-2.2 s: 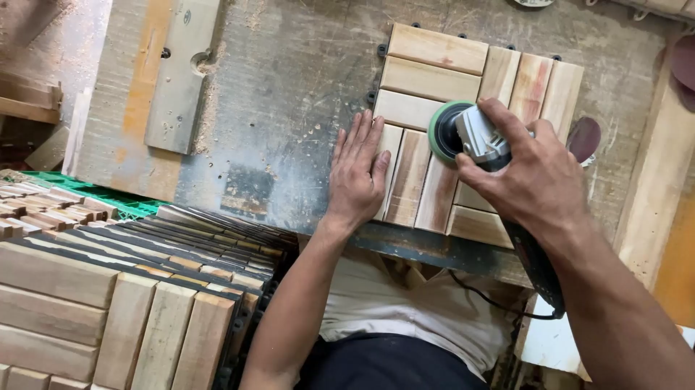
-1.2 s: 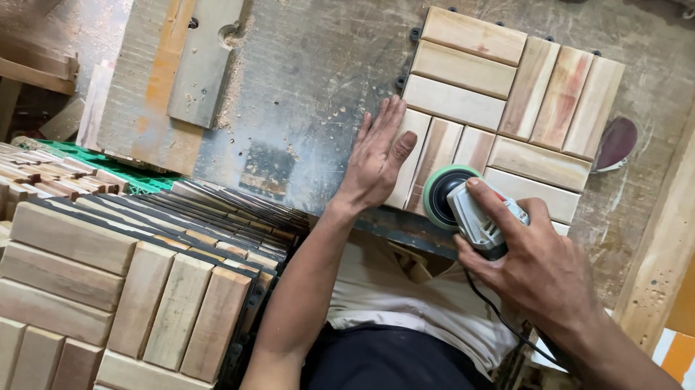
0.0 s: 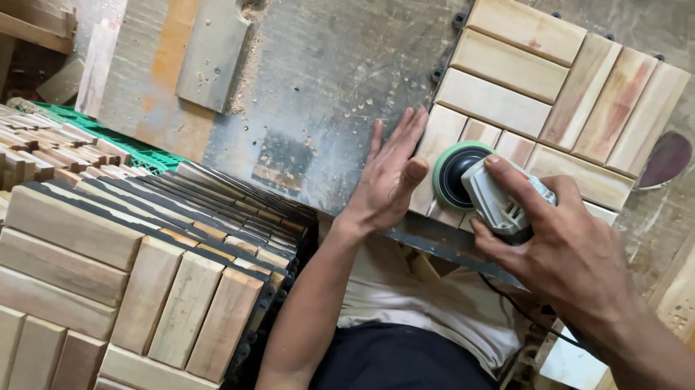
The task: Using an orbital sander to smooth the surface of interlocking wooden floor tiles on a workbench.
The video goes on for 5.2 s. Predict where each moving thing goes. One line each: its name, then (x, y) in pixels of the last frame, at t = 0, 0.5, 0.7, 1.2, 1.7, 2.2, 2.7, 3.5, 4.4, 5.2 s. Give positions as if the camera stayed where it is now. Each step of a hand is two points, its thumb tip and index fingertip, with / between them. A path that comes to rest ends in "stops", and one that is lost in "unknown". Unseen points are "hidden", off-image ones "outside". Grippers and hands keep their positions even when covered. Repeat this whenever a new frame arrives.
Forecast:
corded sander with green pad: (510, 222) (563, 164) (540, 155) (540, 225) (518, 246) (541, 221) (582, 172) (480, 227) (528, 147) (627, 172)
left hand: (417, 168)/(426, 112) (427, 175)/(427, 115) (425, 174)/(426, 110) (418, 169)/(424, 108) (416, 170)/(425, 109) (420, 170)/(427, 109) (424, 173)/(428, 109) (358, 156)/(385, 112) (436, 166)/(410, 112) (482, 186)/(456, 122)
right hand: (475, 238)/(492, 158) (518, 171)/(551, 92) (498, 163)/(530, 79) (498, 241)/(525, 156) (480, 258)/(499, 185) (499, 238)/(523, 157) (536, 164)/(580, 92) (441, 236)/(457, 161) (479, 123)/(516, 46) (585, 138)/(635, 76)

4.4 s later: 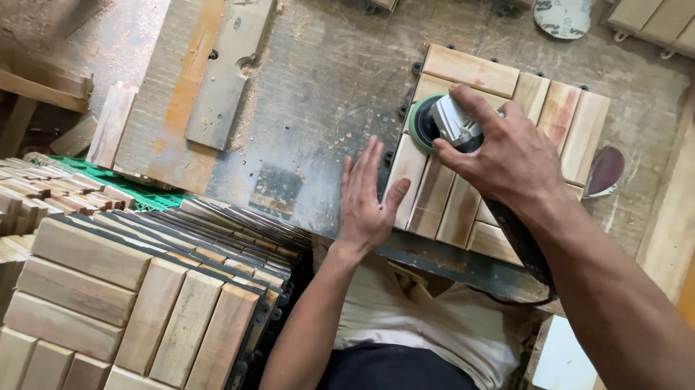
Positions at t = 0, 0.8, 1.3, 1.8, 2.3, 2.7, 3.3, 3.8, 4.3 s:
corded sander with green pad: (478, 163) (561, 178) (572, 155) (534, 149) (514, 145) (484, 135) (496, 113) (518, 113) (559, 124)
left hand: (404, 183)/(381, 142) (453, 203)/(421, 148) (458, 191)/(423, 130) (456, 185)/(421, 130) (454, 182)/(419, 133) (448, 177)/(408, 133) (456, 181)/(415, 130) stops
right hand: (435, 146)/(457, 85) (522, 153)/(554, 103) (539, 115)/(581, 67) (494, 111)/(531, 62) (475, 112)/(503, 63) (442, 106)/(468, 54) (455, 75)/(485, 22) (481, 71)/(508, 19) (525, 79)/(565, 29)

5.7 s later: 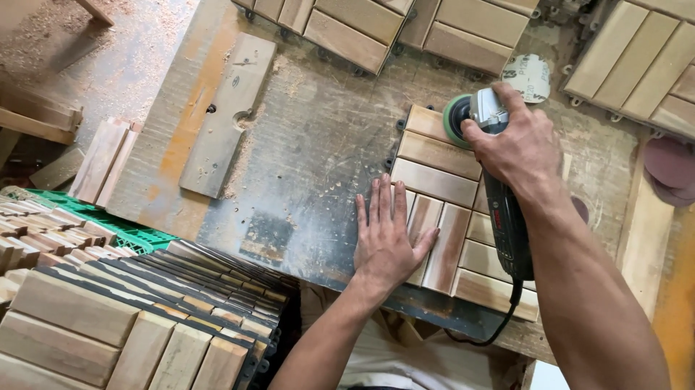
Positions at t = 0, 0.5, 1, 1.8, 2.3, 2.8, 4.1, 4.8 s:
corded sander with green pad: (497, 165) (477, 154) (461, 152) (508, 174) (534, 182) (559, 188) (548, 249) (579, 227)
right hand: (465, 125)/(495, 86) (442, 115)/(469, 74) (426, 111)/(452, 69) (478, 131)/(506, 92) (512, 138)/(541, 102) (530, 143)/(568, 105) (516, 219)/(538, 183) (551, 184)/(581, 147)

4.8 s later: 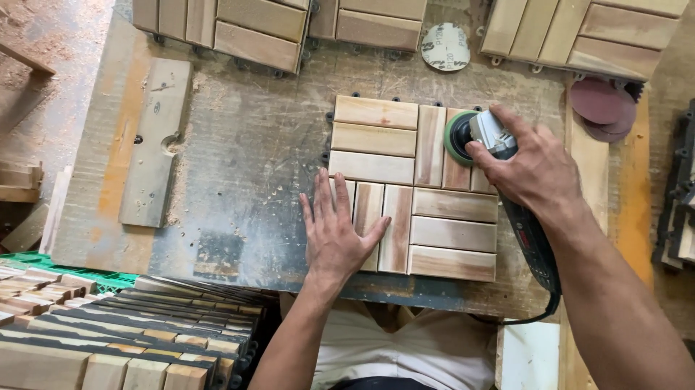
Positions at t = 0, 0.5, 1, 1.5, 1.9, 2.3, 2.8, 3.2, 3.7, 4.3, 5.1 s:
corded sander with green pad: (508, 182) (511, 161) (520, 152) (523, 184) (530, 212) (539, 222) (545, 189) (535, 158) (521, 159) (508, 158) (507, 167)
left hand: (389, 221)/(336, 173) (389, 221)/(336, 173) (389, 221)/(340, 173) (389, 220)/(340, 173) (397, 207)/(348, 162) (431, 189)/(392, 134) (430, 190)/(392, 135) (429, 190)/(392, 134) (431, 191)/(391, 138) (462, 247)/(428, 192) (455, 248)/(433, 202)
right hand: (472, 146)/(496, 104) (470, 123)/(496, 81) (486, 111)/(512, 73) (485, 148)/(509, 108) (497, 177)/(519, 137) (503, 191)/(527, 145) (508, 151)/(533, 111) (502, 118)/(529, 79) (484, 122)/(511, 82) (473, 121)/(497, 79) (471, 137)/(491, 94)

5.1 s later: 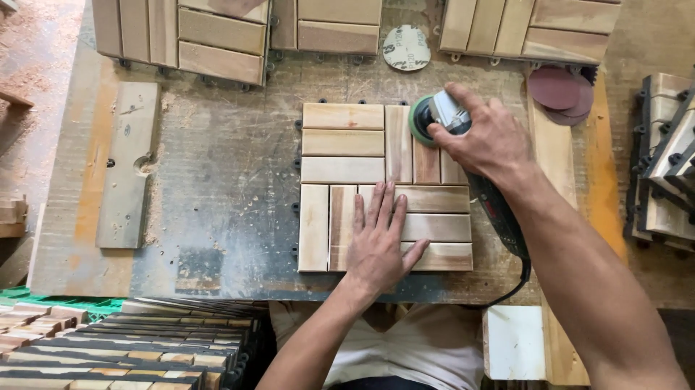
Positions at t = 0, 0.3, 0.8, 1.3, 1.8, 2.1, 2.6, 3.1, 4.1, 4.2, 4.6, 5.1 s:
corded sander with green pad: (470, 157) (479, 153) (552, 180) (678, 307) (636, 279) (557, 244) (486, 187) (447, 147) (368, 142) (361, 141) (343, 145) (350, 145)
curled maroon sanding disc: (477, 180) (477, 180) (477, 180) (496, 158) (405, 49) stops
left hand: (430, 241)/(405, 198) (421, 242)/(404, 206) (428, 222)/(423, 196) (509, 176)/(495, 146) (408, 96)/(391, 60) (390, 207)/(371, 159) (362, 197)/(318, 156) (360, 197)/(317, 154) (337, 187)/(292, 164) (333, 186)/(295, 164) stops
right hand: (433, 132)/(448, 89) (439, 125)/(458, 84) (520, 142)/(559, 93) (659, 283)/outside (619, 251)/(671, 215) (528, 212)/(553, 168) (445, 157)/(466, 116) (407, 112)/(429, 71) (327, 110)/(338, 67) (315, 112)/(328, 66) (297, 117)/(307, 72) (305, 117)/(316, 72)

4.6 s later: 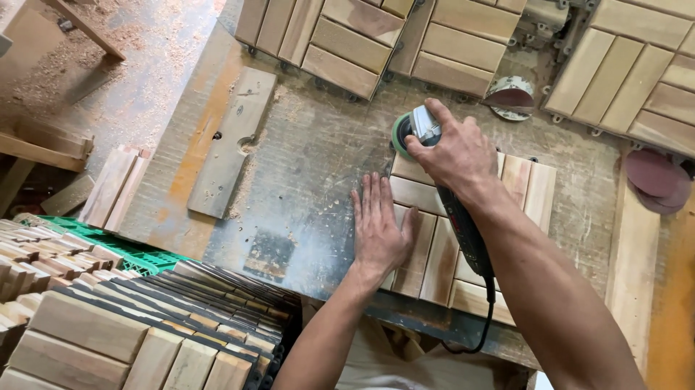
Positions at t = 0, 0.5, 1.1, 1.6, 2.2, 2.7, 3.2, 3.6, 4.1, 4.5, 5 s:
corded sander with green pad: (443, 175) (449, 177) (523, 196) (545, 223) (540, 232) (534, 231) (554, 216) (575, 252) (586, 206) (583, 260) (592, 207)
left hand: (417, 211)/(387, 180) (415, 210)/(387, 180) (416, 210)/(387, 180) (416, 210)/(388, 180) (411, 210)/(384, 177) (412, 209)/(383, 177) (418, 213)/(385, 176) (418, 204)/(390, 165) (426, 202)/(390, 161) (440, 214)/(430, 172) (440, 215)/(431, 172)
right hand: (409, 140)/(429, 101) (416, 141)/(436, 103) (496, 160)/(520, 123) (507, 194)/(529, 151) (504, 213)/(523, 164) (493, 212)/(514, 162) (517, 190)/(540, 146) (538, 233)/(559, 185) (555, 175)/(581, 133) (544, 236)/(562, 189) (561, 178)/(588, 137)

